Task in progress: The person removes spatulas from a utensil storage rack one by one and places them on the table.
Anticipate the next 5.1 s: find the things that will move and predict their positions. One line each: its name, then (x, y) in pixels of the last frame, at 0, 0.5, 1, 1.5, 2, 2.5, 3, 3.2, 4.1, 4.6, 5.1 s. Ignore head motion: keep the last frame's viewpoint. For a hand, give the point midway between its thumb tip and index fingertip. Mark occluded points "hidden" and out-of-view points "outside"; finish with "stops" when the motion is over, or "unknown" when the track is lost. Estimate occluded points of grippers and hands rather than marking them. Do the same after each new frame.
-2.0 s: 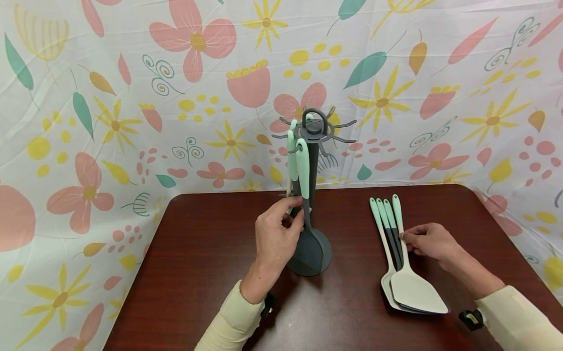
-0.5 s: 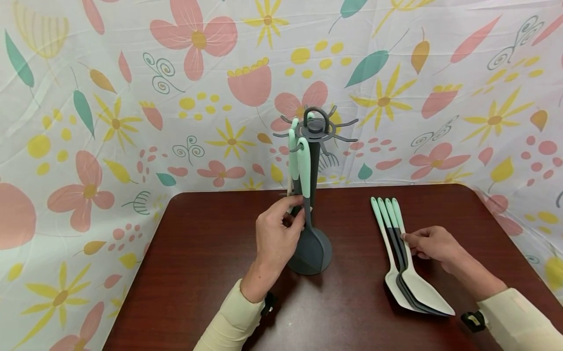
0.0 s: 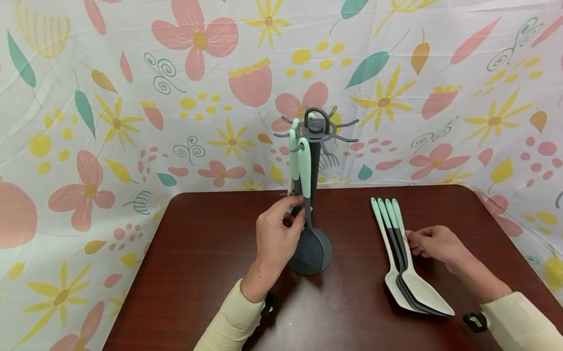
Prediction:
right hand: (418, 237) (420, 224) (405, 215) (383, 210) (365, 206) (352, 204) (339, 200) (334, 198) (323, 194) stops

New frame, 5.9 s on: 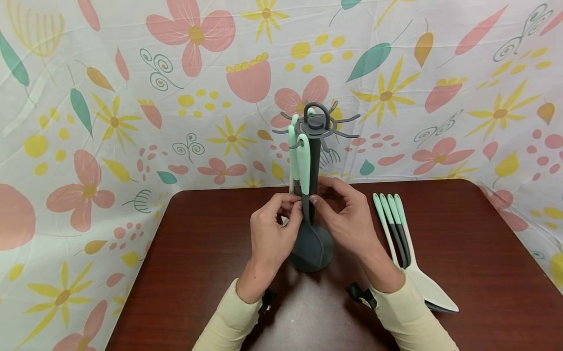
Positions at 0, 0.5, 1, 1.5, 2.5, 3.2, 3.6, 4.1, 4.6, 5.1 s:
dark gray spatula with mint handle: (306, 210) (306, 210) (306, 210) (306, 210) (304, 214) (303, 218) (291, 223) (269, 225) (255, 224) (250, 228)
left hand: (310, 202) (313, 203) (318, 209) (318, 210) (316, 216) (314, 222) (303, 226) (281, 227) (267, 223) (262, 224)

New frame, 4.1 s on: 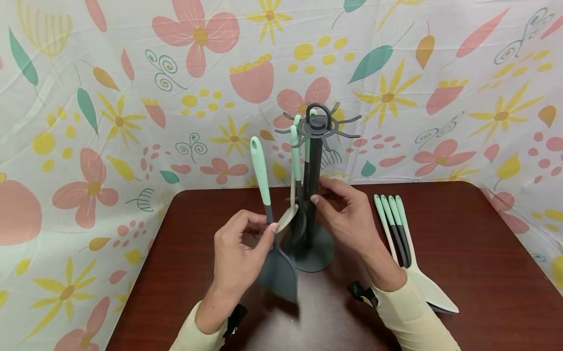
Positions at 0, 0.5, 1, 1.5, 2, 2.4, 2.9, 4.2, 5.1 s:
dark gray spatula with mint handle: (271, 224) (257, 223) (252, 227) (252, 232) (256, 240) (258, 245) (259, 248) (260, 254) (260, 254)
left hand: (283, 226) (268, 222) (264, 223) (263, 226) (266, 231) (266, 235) (268, 240) (269, 244) (268, 245)

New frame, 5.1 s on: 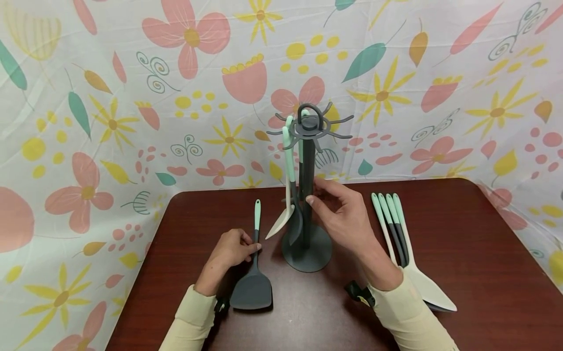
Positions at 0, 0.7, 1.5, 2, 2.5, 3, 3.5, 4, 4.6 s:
left hand: (265, 246) (264, 233) (279, 217) (291, 196) (300, 193) stops

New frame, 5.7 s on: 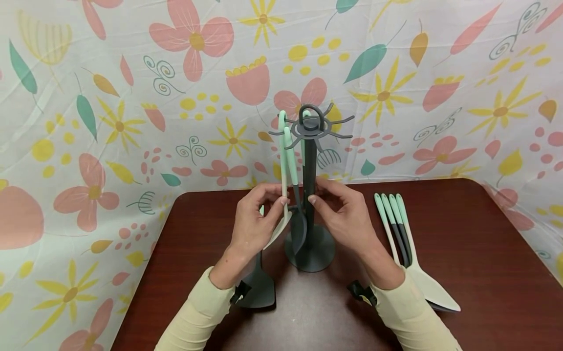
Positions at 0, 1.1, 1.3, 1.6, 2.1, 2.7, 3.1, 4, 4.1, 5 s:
white spatula with mint handle: (284, 183) (278, 183) (277, 183) (274, 188) (269, 194) (261, 200) (257, 209) (252, 232) (251, 234) (251, 246)
left hand: (296, 195) (292, 194) (290, 194) (287, 196) (282, 199) (272, 205) (267, 210) (261, 226) (261, 228) (261, 240)

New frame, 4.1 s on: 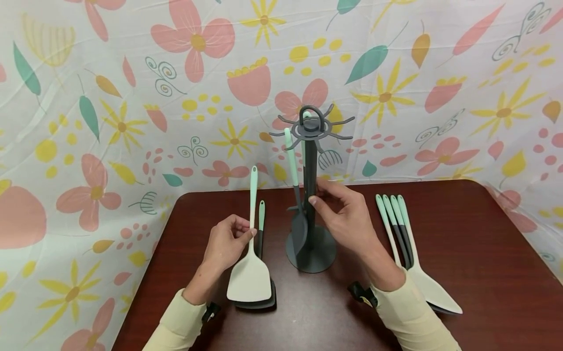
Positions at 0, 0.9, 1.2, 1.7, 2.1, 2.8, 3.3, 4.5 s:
white spatula with mint handle: (252, 235) (252, 246) (252, 249) (253, 252) stops
left hand: (262, 229) (261, 241) (262, 243) (263, 244) (263, 247) (263, 247) (262, 248) (272, 235)

